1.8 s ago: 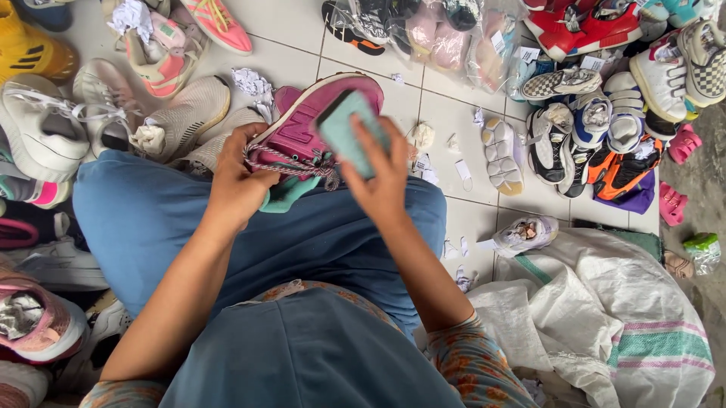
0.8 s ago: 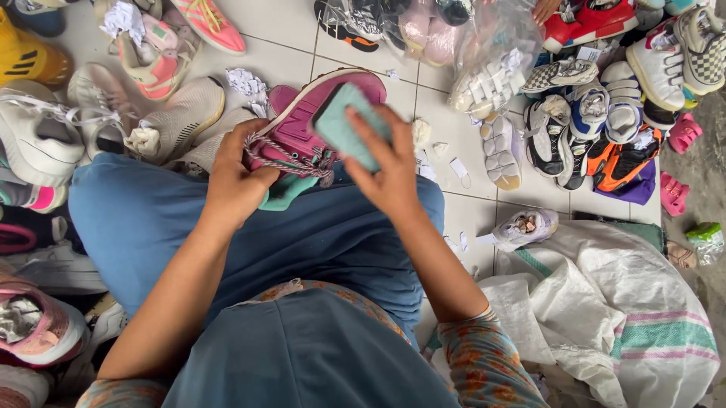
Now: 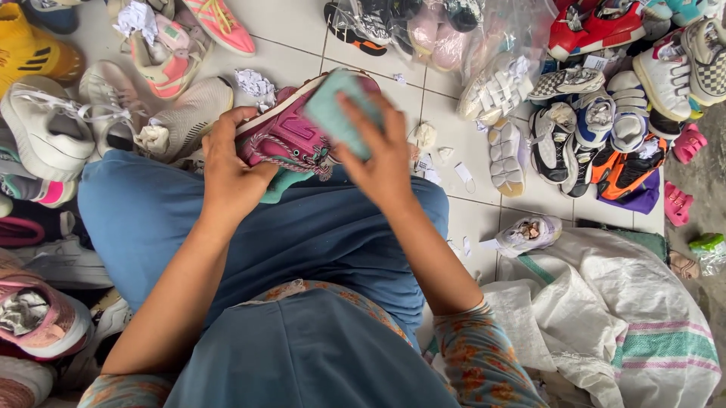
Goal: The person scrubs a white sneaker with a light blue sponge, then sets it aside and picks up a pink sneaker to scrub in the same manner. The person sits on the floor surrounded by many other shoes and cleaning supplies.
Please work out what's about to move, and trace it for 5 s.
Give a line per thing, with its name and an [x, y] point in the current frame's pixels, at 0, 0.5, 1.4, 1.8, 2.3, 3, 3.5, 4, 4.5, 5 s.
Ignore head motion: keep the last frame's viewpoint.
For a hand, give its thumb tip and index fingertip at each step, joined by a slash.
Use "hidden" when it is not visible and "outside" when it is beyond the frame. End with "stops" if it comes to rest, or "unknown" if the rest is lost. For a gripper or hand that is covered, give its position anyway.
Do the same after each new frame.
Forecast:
light blue sponge: [345, 112] [387, 123] [389, 111] [364, 101] [324, 128] [365, 139] [380, 116] [359, 105] [358, 130] [338, 139]
pink sneaker with mint lining: [295, 133] [317, 130] [319, 126] [301, 140] [287, 134] [318, 120] [314, 131] [299, 142] [311, 127] [304, 119]
left hand: [269, 162]/[254, 113] [277, 179]/[272, 140] [277, 180]/[275, 139] [275, 168]/[264, 118] [269, 168]/[252, 120] [284, 178]/[277, 147] [277, 173]/[268, 136] [272, 171]/[261, 127] [279, 177]/[270, 144] [288, 170]/[272, 151]
right hand: [337, 142]/[338, 102] [366, 144]/[391, 112] [371, 135]/[388, 100] [353, 135]/[354, 89] [328, 152]/[334, 108] [356, 159]/[383, 128] [366, 142]/[378, 106] [344, 133]/[355, 93] [348, 149]/[364, 117] [336, 153]/[358, 123]

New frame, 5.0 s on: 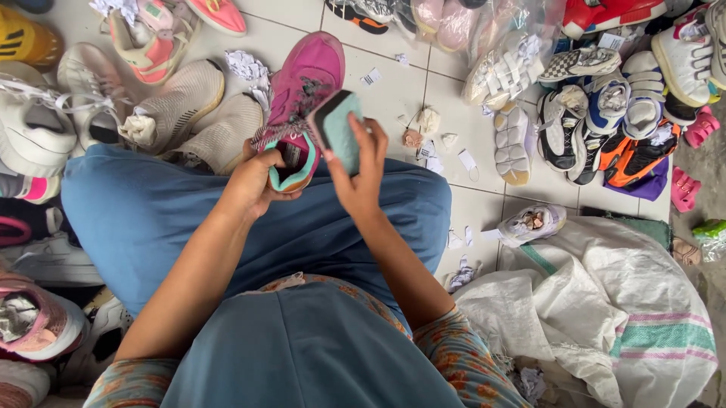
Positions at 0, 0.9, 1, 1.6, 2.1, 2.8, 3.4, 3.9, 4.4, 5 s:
light blue sponge: [337, 130] [319, 162] [320, 160] [318, 150] [352, 123] [346, 89] [386, 110] [310, 151] [347, 107] [360, 137]
pink sneaker with mint lining: [301, 108] [266, 119] [268, 117] [277, 95] stops
pink sneaker with mint lining: [280, 90] [280, 90] [280, 90] [344, 76] [290, 122] [298, 171] [302, 163] [296, 198] [298, 186] [302, 171]
left hand: [284, 162]/[267, 141] [277, 153]/[252, 156] [279, 152]/[253, 153] [303, 111]/[301, 122] [254, 126]/[296, 139] [271, 149]/[294, 156] [273, 144]/[297, 163] [288, 143]/[296, 144] [281, 143]/[293, 151] [277, 141]/[299, 164]
right hand: [334, 145]/[358, 114] [320, 174]/[320, 155] [320, 171]/[322, 149] [313, 171]/[333, 136] [347, 153]/[360, 105] [338, 122]/[340, 76] [372, 136]/[388, 100] [324, 176]/[303, 139] [346, 135]/[347, 92] [352, 158]/[376, 121]

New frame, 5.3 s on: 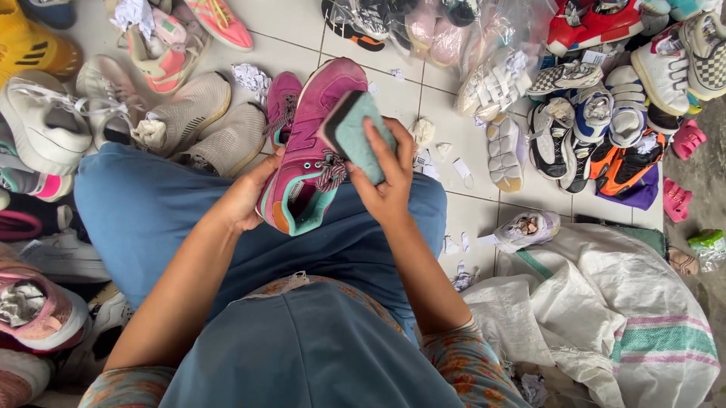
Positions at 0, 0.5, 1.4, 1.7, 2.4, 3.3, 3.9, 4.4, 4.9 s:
light blue sponge: [358, 136] [330, 122] [361, 136] [363, 144] [318, 143] [380, 124] [376, 144] [340, 120] [372, 92]
pink sneaker with mint lining: [310, 147] [301, 163] [308, 142] [309, 139] [305, 154] [310, 153] [307, 137] [305, 150] [307, 150]
left hand: [290, 143]/[307, 166] [295, 148]/[305, 149] [283, 139]/[302, 162] [286, 139]/[307, 163] [283, 141]/[295, 153] [290, 140]/[305, 167] [281, 138]/[303, 157] [281, 139]/[298, 155] [284, 143]/[297, 164]
right hand: [355, 157]/[377, 120] [334, 153]/[322, 113] [358, 155]/[380, 118] [357, 165]/[382, 130] [323, 168]/[313, 126] [366, 142]/[389, 109] [364, 156]/[390, 127] [342, 147]/[351, 103] [361, 120]/[372, 79]

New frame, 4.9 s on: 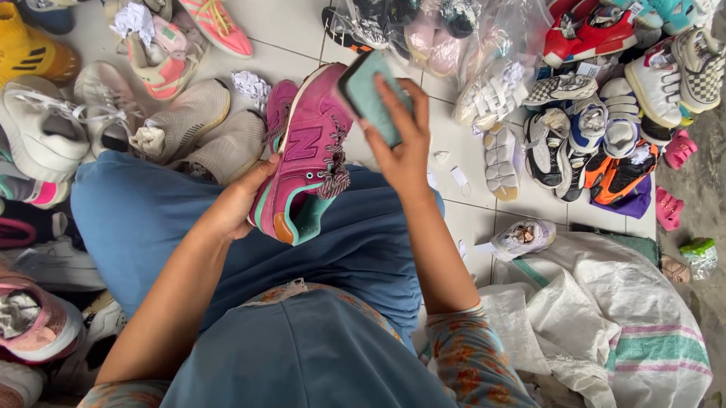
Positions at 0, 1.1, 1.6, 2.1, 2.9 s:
light blue sponge: [373, 97] [352, 162] [360, 170] [362, 154] [359, 123]
pink sneaker with mint lining: [306, 154] [303, 129] [306, 121] [309, 130] [320, 153]
left hand: [283, 147]/[296, 167] [280, 141]/[307, 152] [286, 134]/[312, 142] [288, 140]/[315, 151] [301, 153]/[321, 168]
right hand: [362, 125]/[373, 85] [347, 175]/[368, 145] [355, 182]/[377, 152] [356, 169]/[377, 137] [354, 138]/[371, 103]

